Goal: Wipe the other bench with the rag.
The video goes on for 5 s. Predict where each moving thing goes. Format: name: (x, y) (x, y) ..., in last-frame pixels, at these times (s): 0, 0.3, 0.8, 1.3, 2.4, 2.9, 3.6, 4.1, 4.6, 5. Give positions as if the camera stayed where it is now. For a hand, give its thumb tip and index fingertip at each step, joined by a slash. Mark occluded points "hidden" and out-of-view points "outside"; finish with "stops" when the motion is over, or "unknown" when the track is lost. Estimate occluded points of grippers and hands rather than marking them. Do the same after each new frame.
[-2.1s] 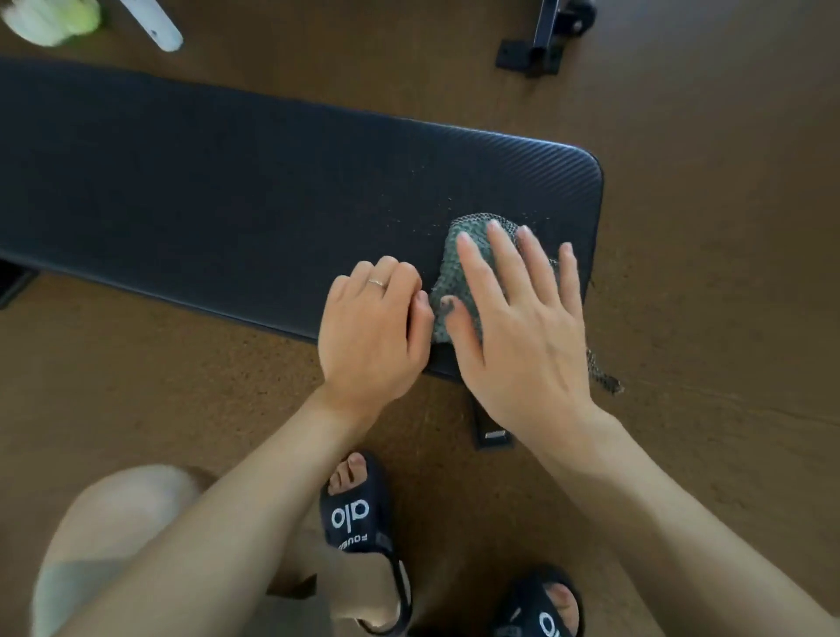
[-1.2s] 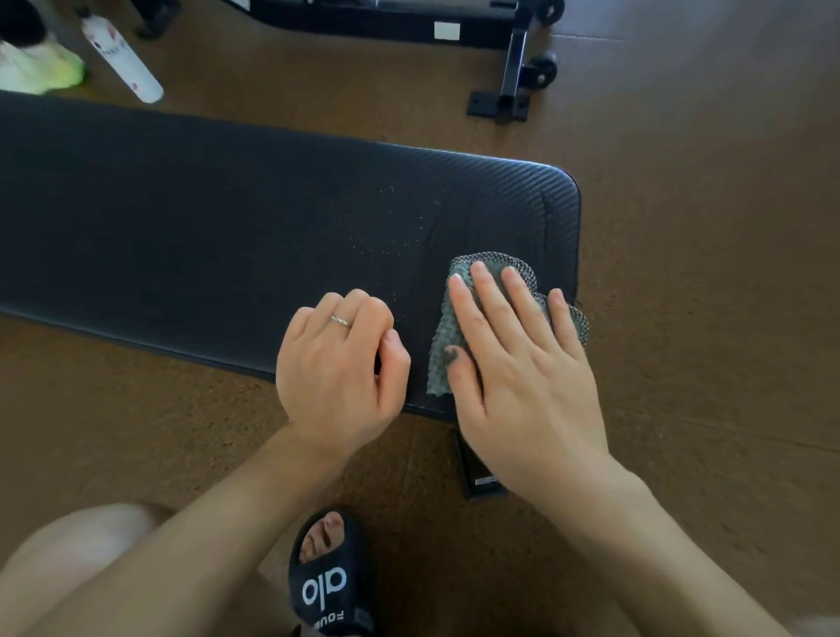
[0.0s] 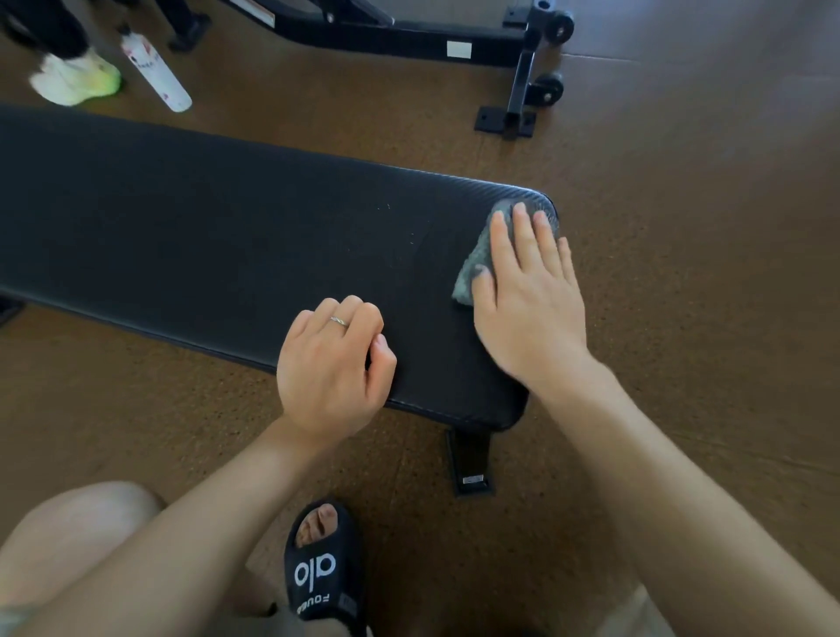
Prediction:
gray-green rag: (505, 252) (494, 339) (490, 331) (438, 317) (414, 358) (420, 333) (374, 276) (465, 212) (496, 207) (473, 247)
left hand: (369, 327)/(365, 339) (368, 328)/(366, 340) (372, 333)/(368, 341) (300, 272)/(301, 285) (308, 279)/(324, 268) (301, 275)/(320, 266) (290, 268)/(313, 263) stops
right hand: (487, 266)/(507, 212) (467, 363)/(496, 302) (463, 342)/(505, 291) (402, 302)/(457, 264) (381, 342)/(452, 328) (378, 320)/(438, 286) (339, 283)/(359, 233) (447, 197)/(462, 159) (467, 183)/(502, 149) (440, 242)/(472, 196)

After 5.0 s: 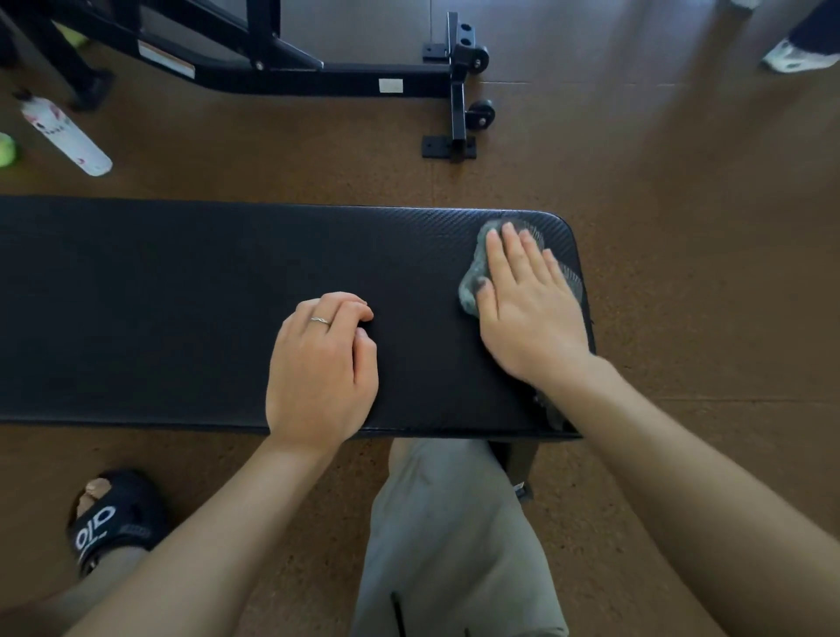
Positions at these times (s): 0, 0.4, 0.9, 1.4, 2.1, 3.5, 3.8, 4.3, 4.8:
gray-green rag: (514, 273) (456, 327) (494, 357) (526, 341) (474, 298) (482, 362) (411, 369) (340, 294) (416, 243)
left hand: (350, 325)/(362, 319) (338, 324)/(351, 316) (343, 325)/(354, 324) (345, 324)/(356, 324) (261, 317)/(271, 322) (251, 323)/(269, 331) (248, 324)/(267, 331) (241, 324)/(261, 325) (245, 326)/(264, 333)
right hand: (487, 274)/(501, 227) (435, 340)/(442, 286) (466, 374)/(473, 321) (505, 336)/(514, 285) (450, 291)/(454, 245) (439, 374)/(453, 315) (375, 417)/(379, 341) (303, 318)/(303, 264) (378, 250)/(396, 203)

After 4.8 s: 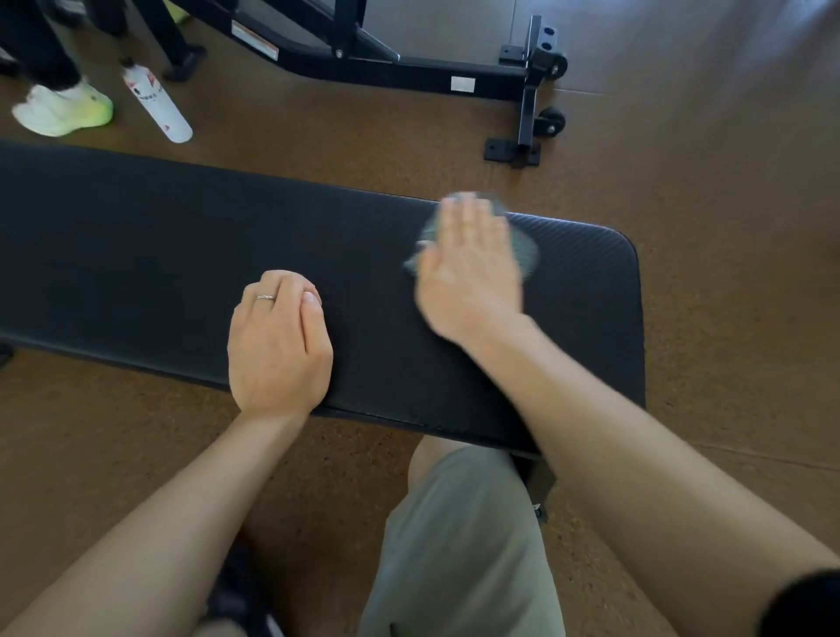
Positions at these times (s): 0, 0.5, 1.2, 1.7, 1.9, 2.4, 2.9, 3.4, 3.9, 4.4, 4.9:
gray-green rag: (470, 242) (549, 252) (366, 344) (346, 372) (358, 376) (372, 370) (304, 294) (335, 260) (376, 250) (288, 204) (436, 228)
left hand: (295, 299)/(311, 309) (299, 299)/(315, 311) (270, 269)/(289, 273) (265, 283)/(281, 283) (256, 284)/(278, 285) (263, 286)/(280, 285) (221, 273)/(235, 266) (213, 275)/(232, 267) (205, 272)/(225, 276) (211, 265)/(224, 268) (212, 269)/(225, 277)
right hand: (431, 244)/(456, 199) (506, 238)/(539, 201) (314, 350)/(348, 301) (303, 382)/(331, 331) (320, 398)/(346, 345) (329, 377)/(359, 334) (258, 308)/(283, 260) (301, 261)/(330, 219) (339, 245)/(375, 209) (252, 203)/(272, 168) (393, 207)/(416, 211)

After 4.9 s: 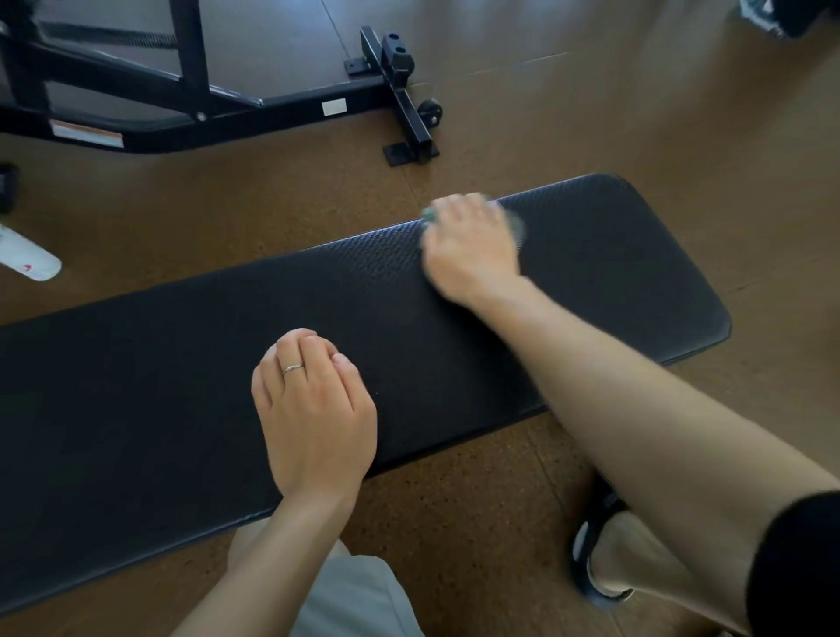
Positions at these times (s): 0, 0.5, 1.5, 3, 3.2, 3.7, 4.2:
gray-green rag: (476, 230) (565, 208) (482, 388) (564, 267) (414, 315) (391, 319) (417, 362)
right hand: (435, 227)/(443, 225) (555, 178)/(560, 187) (461, 405)/(475, 356) (533, 255)/(559, 225) (394, 339)/(384, 291) (369, 345)/(358, 295) (382, 377)/(392, 322)

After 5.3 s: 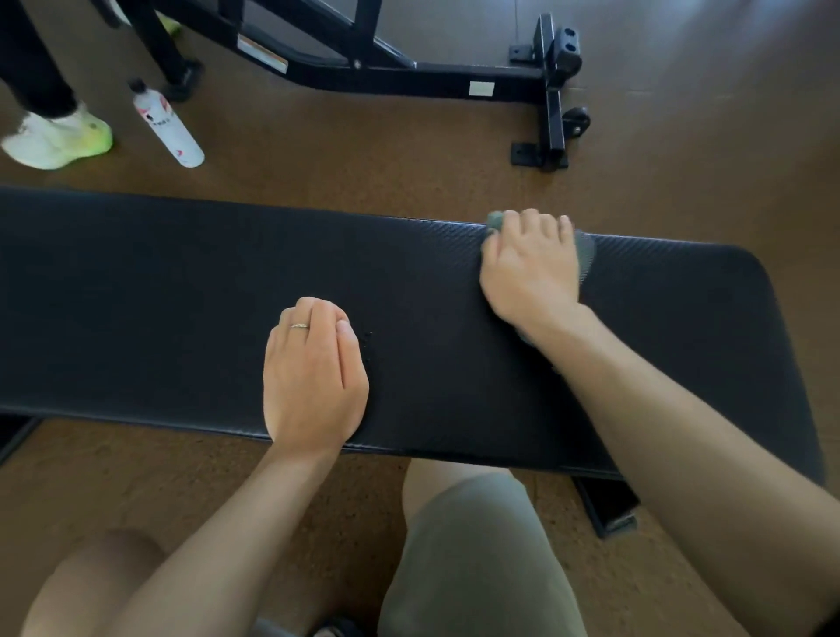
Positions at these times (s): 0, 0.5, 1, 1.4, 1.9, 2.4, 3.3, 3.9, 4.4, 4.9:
gray-green rag: (538, 252) (548, 251) (463, 339) (418, 258) (508, 307) (410, 410) (318, 376) (303, 325) (304, 263) (466, 249)
left hand: (328, 322)/(341, 336) (326, 322)/(338, 333) (322, 321)/(335, 334) (218, 309)/(231, 325) (196, 322)/(217, 333) (189, 322)/(214, 331) stops
right hand: (497, 238)/(509, 235) (519, 246)/(527, 213) (440, 369)/(433, 316) (383, 269)/(397, 225) (473, 322)/(488, 271) (417, 459)/(375, 404) (284, 411)/(285, 349) (278, 342)/(272, 291) (271, 265)/(280, 215) (459, 226)/(477, 235)

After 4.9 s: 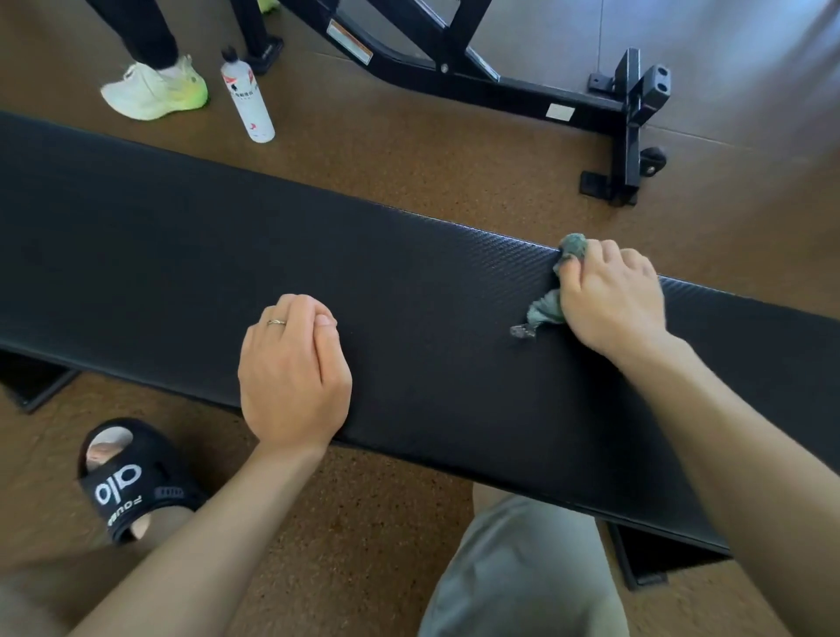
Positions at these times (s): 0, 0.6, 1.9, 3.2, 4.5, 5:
gray-green rag: (575, 282) (576, 282) (329, 367) (321, 401) (503, 339) (392, 285)
left hand: (309, 319)/(327, 332) (307, 316)/(322, 330) (201, 289)/(197, 294) (179, 290)/(196, 295) (182, 291)/(196, 300) (183, 292)/(199, 301)
right hand: (578, 259)/(586, 269) (573, 268)/(594, 236) (285, 373)/(336, 321) (294, 403)/(350, 369) (488, 312)/(530, 288) (385, 261)/(421, 229)

